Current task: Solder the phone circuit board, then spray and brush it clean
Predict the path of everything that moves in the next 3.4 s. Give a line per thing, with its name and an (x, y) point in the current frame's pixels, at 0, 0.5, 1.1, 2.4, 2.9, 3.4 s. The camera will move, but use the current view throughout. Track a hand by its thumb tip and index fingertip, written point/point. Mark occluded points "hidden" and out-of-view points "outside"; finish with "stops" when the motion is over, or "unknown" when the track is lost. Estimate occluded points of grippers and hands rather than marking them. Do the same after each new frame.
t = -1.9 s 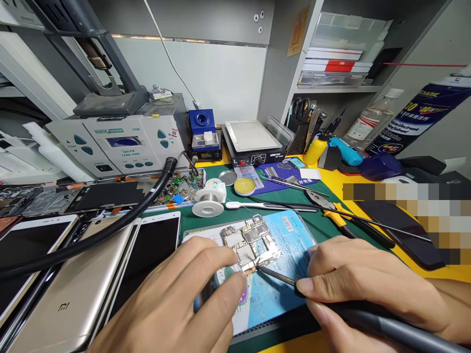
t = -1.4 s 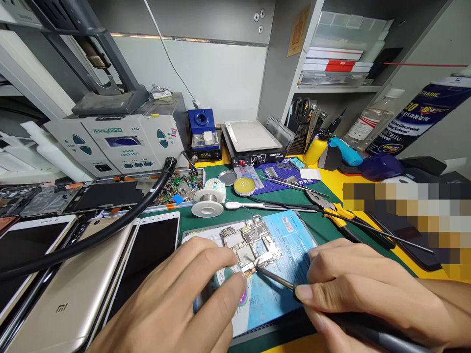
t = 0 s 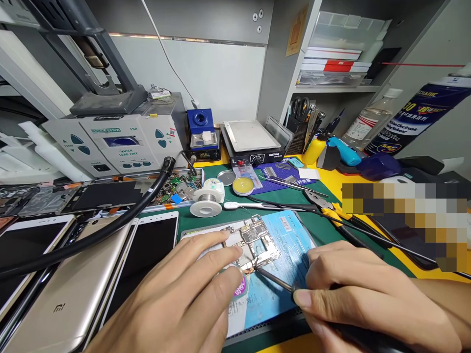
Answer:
desoldering wick spool with purple label: (231, 283) (232, 285) (232, 285) hidden hidden (233, 298)
right hand: (308, 302)/(302, 315) (291, 348)/(296, 323) (306, 300)/(302, 317) (306, 304)/(302, 317) (315, 314)/(310, 330) (310, 305)/(304, 309)

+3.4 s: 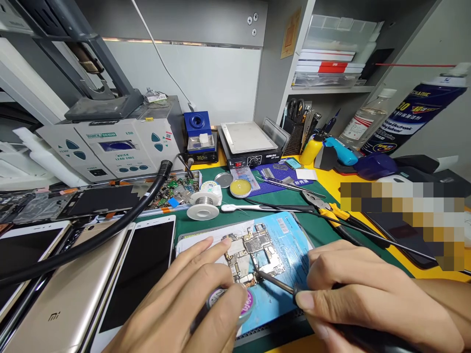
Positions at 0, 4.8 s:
soldering iron with dark grey handle: (346, 328) (336, 243)
desoldering wick spool with purple label: (230, 302) (242, 318)
right hand: (307, 308)/(300, 312) (300, 245)/(306, 253)

